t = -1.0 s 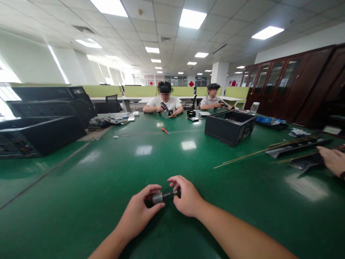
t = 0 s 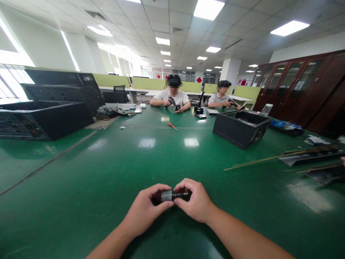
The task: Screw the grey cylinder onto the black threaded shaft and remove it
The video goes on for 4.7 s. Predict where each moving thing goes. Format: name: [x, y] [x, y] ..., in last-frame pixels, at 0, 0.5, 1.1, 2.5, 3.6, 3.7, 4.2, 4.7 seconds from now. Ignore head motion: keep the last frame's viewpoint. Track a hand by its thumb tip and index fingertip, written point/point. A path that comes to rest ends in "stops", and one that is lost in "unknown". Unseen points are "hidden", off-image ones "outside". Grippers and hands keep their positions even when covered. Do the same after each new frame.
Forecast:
left hand: [172, 201]/[173, 193] [172, 204]/[173, 194] [172, 203]/[173, 193] [172, 202]/[173, 193] [171, 200]/[171, 190] [171, 200]/[171, 189] [170, 197]/[169, 186] [170, 196]/[168, 185]
right hand: [177, 200]/[174, 194] [176, 201]/[175, 198] [176, 201]/[176, 198] [176, 201]/[179, 199] [177, 198]/[179, 197] [177, 197]/[180, 197] [177, 196]/[181, 195] [178, 194]/[181, 194]

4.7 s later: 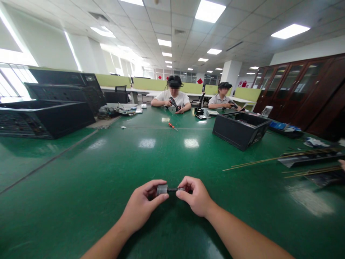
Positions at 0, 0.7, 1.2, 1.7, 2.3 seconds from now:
left hand: [168, 194]/[167, 184] [166, 192]/[165, 182] [166, 190]/[165, 182] stops

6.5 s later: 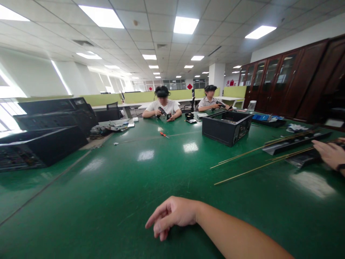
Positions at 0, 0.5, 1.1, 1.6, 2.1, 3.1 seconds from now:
right hand: [154, 234]/[145, 232] [153, 217]/[154, 212] [167, 211]/[161, 193] [161, 210]/[158, 207] [161, 208]/[160, 209] [163, 209]/[162, 208]

